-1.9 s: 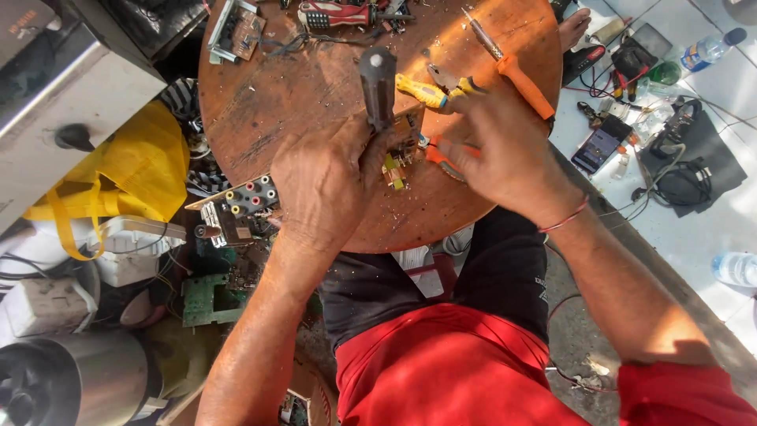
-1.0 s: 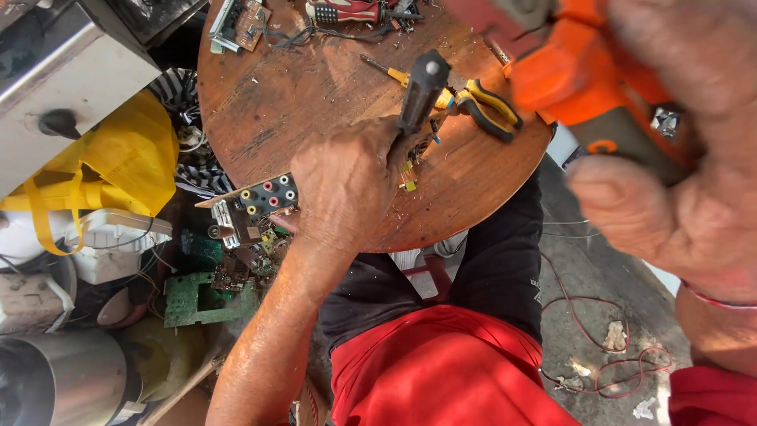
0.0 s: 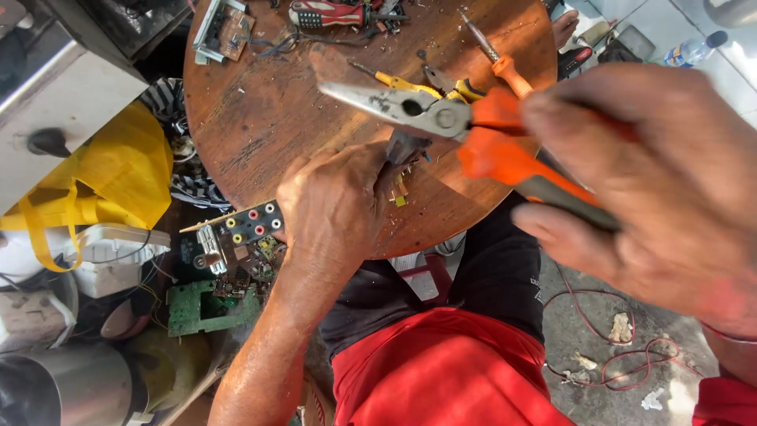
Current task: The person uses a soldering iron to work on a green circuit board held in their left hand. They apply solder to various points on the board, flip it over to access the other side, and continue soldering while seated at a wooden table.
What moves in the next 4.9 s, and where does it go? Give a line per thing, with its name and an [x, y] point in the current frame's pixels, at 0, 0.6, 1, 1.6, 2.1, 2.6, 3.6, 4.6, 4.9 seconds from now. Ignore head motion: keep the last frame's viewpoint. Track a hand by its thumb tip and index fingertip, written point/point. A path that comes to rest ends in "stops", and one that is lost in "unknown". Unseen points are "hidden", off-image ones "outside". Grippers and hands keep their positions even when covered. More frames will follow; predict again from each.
green circuit board: [246, 225] [263, 234] [266, 232] [321, 202] [326, 193] [341, 207] [336, 201] [341, 201] [346, 211]
orange-handled needle-nose pliers: [485, 136] [491, 258] [481, 251] [484, 273] [478, 266] [447, 163] [446, 156] stops
black-handled screwdriver: [403, 147] [403, 215] [391, 225] [393, 248] [390, 244] [409, 315] [428, 282] stops
orange soldering iron: [503, 66] [503, 66] [503, 66] [503, 66] [503, 66] [503, 66] [504, 69] [578, 157] [560, 185]
left hand: [402, 162]/[384, 172] [419, 201]/[396, 173] [394, 188]/[397, 181] [407, 200]/[404, 188] [401, 208]/[402, 190] [405, 254]/[410, 243] [396, 257]/[404, 247] [325, 247]/[309, 230] [340, 128]/[332, 97]
right hand: [537, 153]/[533, 135] [502, 246]/[524, 170] [533, 287]/[543, 219] [548, 301]/[544, 244] [541, 291]/[525, 238] [449, 184]/[466, 155] [509, 95]/[522, 86] [567, 214]/[571, 177] [528, 242]/[532, 203]

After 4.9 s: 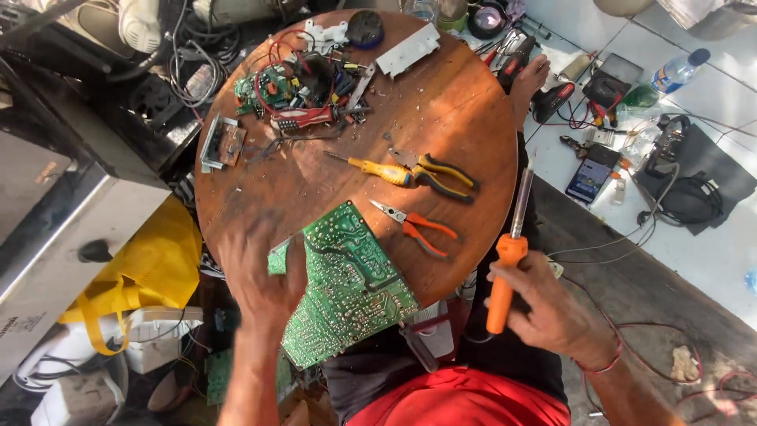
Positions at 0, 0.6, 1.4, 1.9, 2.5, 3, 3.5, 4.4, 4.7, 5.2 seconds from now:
green circuit board: [343, 284] [343, 284] [343, 284] [331, 286] [324, 279] [289, 269] [329, 229] [337, 208] stops
black-handled screwdriver: [418, 347] [418, 347] [418, 347] [418, 342] [409, 355] [371, 349] [426, 271] [430, 262] stops
orange soldering iron: [511, 251] [487, 226] [476, 221] [452, 222] [457, 246] [519, 263] [453, 235] [222, 349] [362, 301] [391, 295]
red solder wire spool: hidden hidden hidden hidden hidden hidden hidden hidden [299, 303] [317, 294]
left hand: [295, 232]/[282, 211] [225, 46]/[231, 40] [262, 90]/[267, 82] [303, 236]/[315, 246] [318, 239]/[323, 252] [267, 237]/[272, 242] [318, 179]/[326, 159] [276, 342]/[268, 338] [314, 315]/[295, 304] [336, 299]/[322, 292]
right hand: [502, 303]/[491, 268] [483, 297]/[494, 262] [483, 289]/[496, 268] [475, 300]/[480, 276] [439, 320]/[446, 302] [468, 328]/[483, 306] [435, 312]/[445, 292] [331, 337]/[329, 331] [419, 281]/[413, 268] [550, 240]/[551, 211]

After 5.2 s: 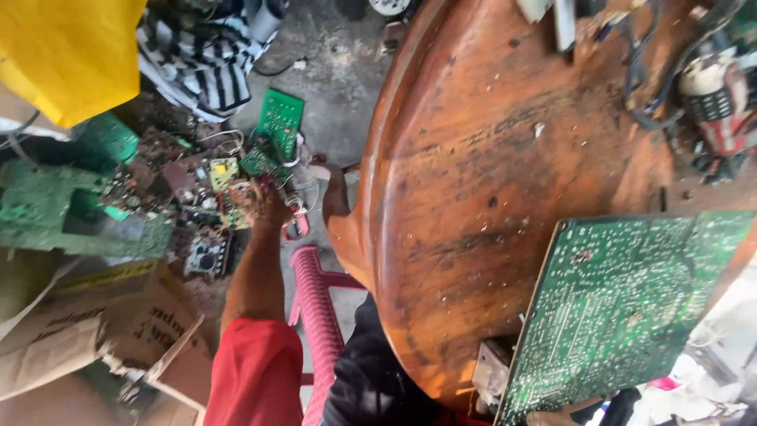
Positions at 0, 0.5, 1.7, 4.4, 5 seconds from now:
orange soldering iron: [563, 420] [569, 421] outside hidden outside
red solder wire spool: [266, 183] [277, 210] outside hidden outside
left hand: [292, 209]/[272, 182] [294, 219]/[285, 208] outside unknown
right hand: [627, 388]/[655, 374] outside outside outside outside

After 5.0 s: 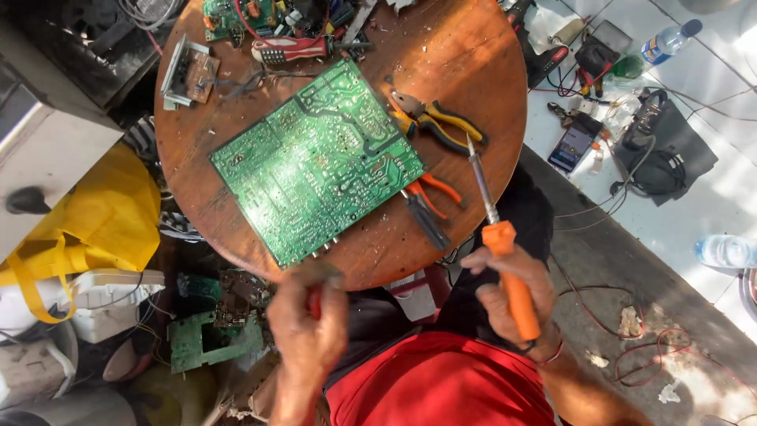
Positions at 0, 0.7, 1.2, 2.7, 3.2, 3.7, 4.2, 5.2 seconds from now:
orange soldering iron: [499, 239] [462, 234] [466, 229] [478, 207] [468, 221] [470, 217] [485, 199] [463, 231]
left hand: [337, 285]/[337, 281] [403, 269]/[404, 259] [397, 260]/[399, 248] [425, 242]/[419, 239] [421, 256]/[421, 242] [403, 257]/[403, 247] [372, 251]/[365, 245] [362, 225]/[359, 213]
right hand: [480, 293]/[490, 260] [442, 272]/[457, 258] [445, 261]/[458, 254] [461, 258]/[483, 230] [451, 261]/[471, 242] [455, 255]/[473, 237] [469, 233]/[482, 218] [422, 266]/[459, 244]

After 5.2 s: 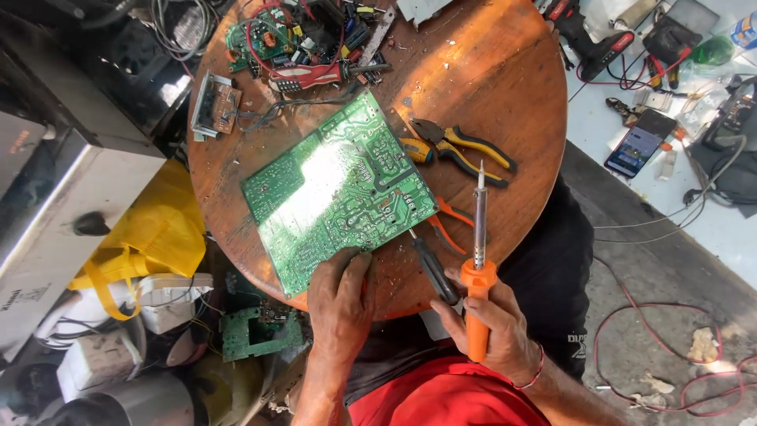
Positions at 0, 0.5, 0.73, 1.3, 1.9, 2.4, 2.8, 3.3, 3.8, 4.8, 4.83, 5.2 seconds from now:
green circuit board: [337, 192] [347, 208] [346, 203] [342, 204] stops
black-handled screwdriver: [434, 270] [432, 309] stops
orange soldering iron: [478, 277] [461, 317] [473, 318] [487, 279] [475, 268] [472, 267] [473, 267] [478, 265] stops
red solder wire spool: hidden [356, 292] [359, 248] [368, 243] [372, 239] [373, 239] [377, 239] [376, 239] hidden hidden hidden hidden
left hand: [372, 263]/[367, 254] [375, 271]/[373, 265] [380, 229]/[377, 223] [384, 226]/[381, 222] [381, 224]/[382, 218] [384, 222]/[380, 216] [386, 223]/[381, 216] [385, 224]/[380, 216] [386, 224]/[381, 218] [387, 219]/[382, 213] stops
right hand: [435, 309]/[469, 298] [427, 349]/[455, 338] [458, 374]/[473, 342] [500, 314]/[508, 287] [490, 296]/[503, 274] [484, 293]/[491, 275] [484, 293]/[490, 271] [493, 292]/[498, 269] [500, 292]/[505, 265] [493, 289]/[498, 268] stops

